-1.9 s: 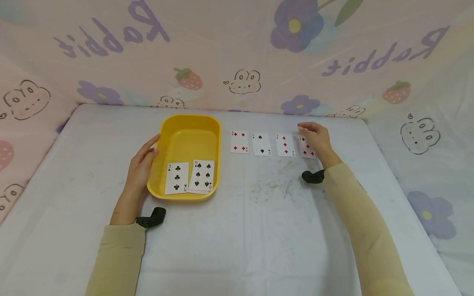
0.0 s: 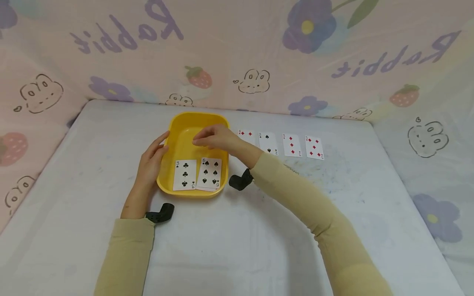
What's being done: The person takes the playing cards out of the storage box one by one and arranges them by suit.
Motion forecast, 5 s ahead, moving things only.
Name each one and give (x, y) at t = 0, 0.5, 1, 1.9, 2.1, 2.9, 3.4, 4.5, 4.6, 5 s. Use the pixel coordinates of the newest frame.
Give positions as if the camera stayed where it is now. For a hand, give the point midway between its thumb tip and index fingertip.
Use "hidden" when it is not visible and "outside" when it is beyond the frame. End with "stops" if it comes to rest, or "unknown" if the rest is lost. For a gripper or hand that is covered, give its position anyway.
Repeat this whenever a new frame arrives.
three of clubs card: (185, 175) (185, 175) (188, 179) (185, 175) (186, 170) (223, 150) (254, 144) (305, 146) (308, 147) (321, 148)
right hand: (195, 142) (182, 153) (182, 166) (182, 161) (183, 155) (218, 134) (252, 129) (302, 132) (306, 132) (319, 134)

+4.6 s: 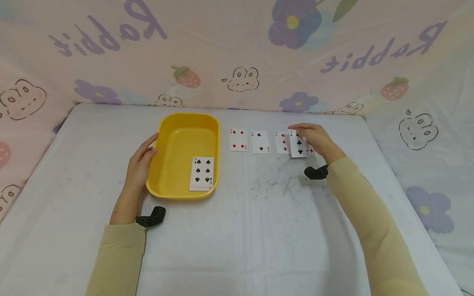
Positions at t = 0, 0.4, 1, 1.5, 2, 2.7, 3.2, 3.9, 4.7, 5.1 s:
three of clubs card: (299, 144) (312, 145) (328, 145) stops
right hand: (297, 129) (310, 130) (329, 132) (331, 134) (317, 127) (274, 127) (246, 132) (207, 130) (186, 149) (189, 157)

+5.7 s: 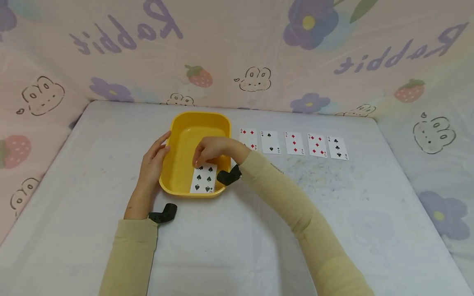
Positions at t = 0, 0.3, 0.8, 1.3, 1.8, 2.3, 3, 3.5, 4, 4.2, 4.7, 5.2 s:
six of spades card: (204, 178) (202, 177) (196, 161) (226, 155) (250, 158) (250, 168) stops
right hand: (196, 167) (194, 164) (191, 144) (219, 138) (240, 144) (245, 157) (245, 150) (228, 135) (198, 136) (193, 141) (192, 157) (194, 166)

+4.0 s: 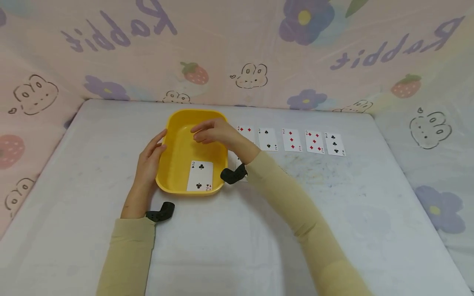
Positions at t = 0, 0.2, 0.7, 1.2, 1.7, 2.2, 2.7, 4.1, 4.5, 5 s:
two of clubs card: (200, 176) (200, 176) (200, 176) (200, 178) (197, 174) (189, 159) (205, 142) (266, 160) (271, 165) (274, 166)
right hand: (195, 134) (190, 139) (189, 156) (190, 165) (188, 163) (186, 144) (206, 127) (260, 146) (265, 153) (266, 153)

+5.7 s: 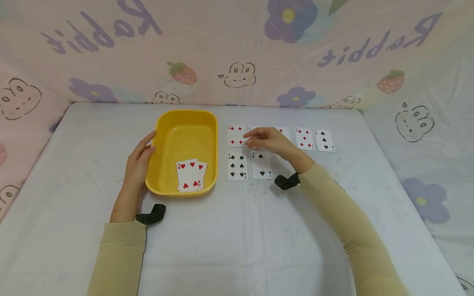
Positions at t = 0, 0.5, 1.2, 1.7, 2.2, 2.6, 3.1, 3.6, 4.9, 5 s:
four of hearts card: (190, 175) (190, 175) (190, 175) (190, 175) (190, 176) (189, 176) (187, 166) (202, 159) (268, 153) (272, 153)
right hand: (249, 140) (211, 136) (182, 143) (177, 156) (180, 161) (180, 162) (178, 151) (194, 144) (263, 142) (268, 142)

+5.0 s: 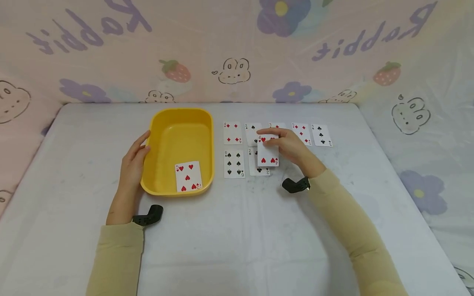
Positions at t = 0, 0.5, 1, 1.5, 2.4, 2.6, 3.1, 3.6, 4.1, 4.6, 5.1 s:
four of hearts card: (268, 150) (283, 157) (281, 161) stops
five of hearts card: (188, 177) (188, 177) (188, 177) (188, 177) (188, 177) (188, 177) (188, 177) (188, 177) (178, 179) stops
right hand: (264, 139) (279, 147) (278, 151) (280, 140) (227, 136) (216, 136) (181, 145) (170, 159) (172, 163) stops

